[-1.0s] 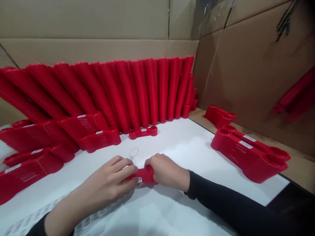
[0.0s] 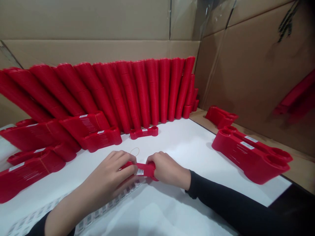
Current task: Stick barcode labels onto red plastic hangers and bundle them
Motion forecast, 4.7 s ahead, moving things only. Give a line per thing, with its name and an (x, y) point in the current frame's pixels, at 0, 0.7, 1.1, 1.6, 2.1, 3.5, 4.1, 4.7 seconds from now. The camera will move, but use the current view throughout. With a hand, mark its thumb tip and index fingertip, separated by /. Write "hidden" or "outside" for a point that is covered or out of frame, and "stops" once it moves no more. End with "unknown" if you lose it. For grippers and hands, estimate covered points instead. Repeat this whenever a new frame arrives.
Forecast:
bundle of red plastic hangers: (144, 170) (136, 153) (139, 153) (139, 152) (140, 151) (135, 153) (134, 155) (130, 159)
white barcode label: (140, 172) (136, 159) (138, 160) (141, 159) (145, 160) (135, 159) (133, 162) (131, 165)
left hand: (136, 174)/(135, 173) (133, 158)/(133, 163) (136, 161)/(139, 161) (137, 164)/(140, 161) (136, 159)/(138, 159) (138, 159)/(131, 160) (139, 159)/(131, 160) (118, 147)/(106, 128)
right hand: (156, 173)/(150, 173) (151, 165)/(145, 162) (149, 165)/(144, 161) (149, 165)/(145, 161) (150, 164)/(145, 160) (149, 166)/(143, 163) (151, 170)/(143, 166) (148, 170)/(138, 169)

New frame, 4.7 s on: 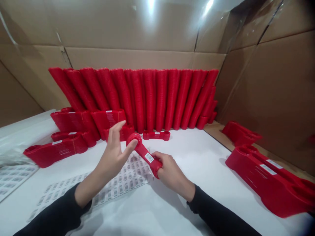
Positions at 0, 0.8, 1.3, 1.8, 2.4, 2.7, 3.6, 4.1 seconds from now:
bundle of red plastic hangers: (145, 154) (130, 175) (106, 184) (113, 197) (115, 198) (115, 199) (94, 190) (143, 154)
single red plastic hanger: hidden (143, 175) (161, 148) (160, 136) (156, 132) stops
white barcode label: (149, 157) (157, 151) (162, 147) (161, 134) (157, 131) stops
left hand: (137, 141)/(129, 124) (130, 154)/(122, 140) (106, 159)/(106, 158) (115, 173)/(119, 171) (119, 176)/(121, 174) (119, 177)/(121, 173) (84, 171)/(77, 145) (101, 164)/(110, 145)
right hand: (158, 168)/(149, 165) (132, 199)/(129, 192) (169, 153)/(162, 152) (165, 122)/(163, 121) (164, 128)/(165, 129) (163, 129)/(164, 131) (110, 211)/(102, 202) (144, 170)/(141, 171)

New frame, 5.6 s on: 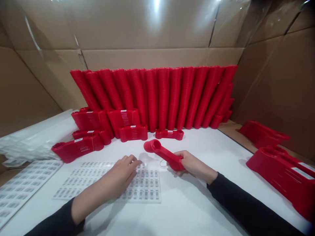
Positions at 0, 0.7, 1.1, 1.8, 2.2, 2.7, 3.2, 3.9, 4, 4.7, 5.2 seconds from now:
bundle of red plastic hangers: (165, 155) (158, 160) (161, 155) (160, 153) (161, 153) (161, 156) (165, 150) (162, 154) stops
sheet of barcode labels: (111, 182) (114, 176) (115, 176) (126, 167) stops
white barcode label: hidden hidden hidden (165, 162) (164, 158) (161, 159) (166, 158) (165, 164) (166, 164) (165, 170) (166, 166)
left hand: (134, 171)/(142, 167) (141, 166)/(146, 164) (146, 164)/(148, 166) (162, 159)/(162, 163) (162, 157)/(162, 160) (158, 152)/(152, 151) (149, 151)/(152, 149) (149, 165)/(156, 161) (149, 164)/(156, 168) (142, 163)/(148, 161) (145, 161)/(147, 163)
right hand: (174, 166)/(170, 164) (174, 171)/(163, 167) (177, 167)/(167, 162) (178, 165)/(169, 161) (177, 164)/(168, 160) (176, 167)/(167, 163) (180, 163)/(170, 156) (179, 163)/(165, 154) (180, 163)/(165, 154) (179, 165)/(162, 154) (181, 164)/(166, 154)

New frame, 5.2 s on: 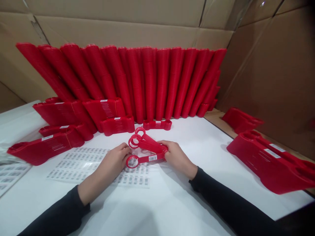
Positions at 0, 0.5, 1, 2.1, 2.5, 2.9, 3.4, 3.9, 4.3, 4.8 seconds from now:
bundle of red plastic hangers: (149, 148) (148, 149) (149, 149) (148, 149) (150, 148) (149, 150) (147, 151) (149, 149) (147, 154) (148, 154)
white barcode label: hidden (148, 155) (148, 152) (149, 150) (150, 155) (152, 164) (151, 165) (151, 162) (149, 168) (148, 168)
white barcode label: hidden hidden hidden hidden hidden hidden hidden (141, 147) (147, 148) (148, 149)
left hand: (131, 155)/(133, 156) (145, 155)/(144, 157) (146, 153)/(146, 154) (131, 143)/(130, 141) (131, 158)/(138, 149) (137, 157)/(133, 167) (129, 154)/(131, 154) (139, 150)/(140, 150) (144, 152)/(146, 150) (145, 153)/(147, 150)
right hand: (168, 155)/(153, 146) (167, 156)/(153, 150) (165, 156)/(152, 149) (167, 154)/(152, 144) (166, 152)/(153, 143) (165, 153)/(150, 146) (166, 157)/(151, 152) (166, 156)/(154, 154) (161, 157)/(149, 153) (162, 159)/(148, 153)

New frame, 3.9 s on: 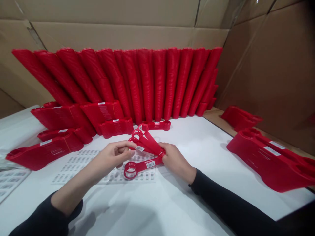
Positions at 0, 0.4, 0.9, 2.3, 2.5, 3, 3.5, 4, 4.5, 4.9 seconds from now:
bundle of red plastic hangers: (148, 151) (147, 156) (147, 156) (146, 154) (146, 154) (146, 157) (145, 159) (146, 159) (145, 160) (147, 163)
white barcode label: (151, 164) (148, 170) (148, 170) (151, 165) (151, 165) (149, 169) (148, 171) (147, 171) (145, 173) (143, 178)
white barcode label: (140, 149) (146, 150) (147, 151) (148, 159) (149, 161) (146, 164) hidden hidden hidden hidden
left hand: (138, 152)/(139, 152) (143, 154)/(145, 151) (144, 155)/(146, 151) (134, 156)/(132, 166) (133, 157)/(133, 164) (130, 148)/(133, 144) (128, 153)/(130, 153) (144, 153)/(142, 155) (143, 153)/(143, 153) (143, 154)/(139, 154)
right hand: (165, 158)/(153, 155) (161, 159)/(148, 154) (161, 160)/(147, 154) (166, 157)/(150, 147) (166, 156)/(151, 144) (163, 158)/(146, 149) (163, 160)/(146, 153) (163, 162)/(149, 156) (161, 163)/(148, 159) (159, 165)/(146, 162)

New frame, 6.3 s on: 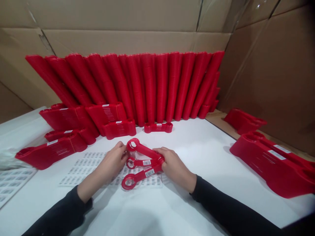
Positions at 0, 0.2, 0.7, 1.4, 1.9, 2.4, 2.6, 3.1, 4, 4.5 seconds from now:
white barcode label: (147, 163) (148, 160) (146, 162) (144, 163) (142, 163) (144, 160) (146, 159) (146, 167) (145, 168) (144, 169)
white barcode label: hidden (130, 152) (147, 155) (146, 153) (145, 153) (147, 150) (147, 154) (146, 162) (145, 162) (143, 164)
left hand: (129, 154)/(129, 156) (129, 153)/(125, 157) (147, 156)/(145, 156) (145, 154)/(143, 156) (135, 146)/(131, 141) (130, 141)/(127, 139) (128, 149)/(131, 141) (127, 151)/(133, 152) (144, 153)/(145, 157) (144, 152)/(146, 155)
right hand: (164, 162)/(150, 155) (166, 162)/(151, 153) (163, 162)/(149, 154) (162, 165)/(149, 159) (161, 165)/(145, 156) (162, 162)/(145, 150) (163, 159)/(147, 147) (162, 160)/(147, 150) (163, 163)/(148, 157) (163, 165)/(149, 160)

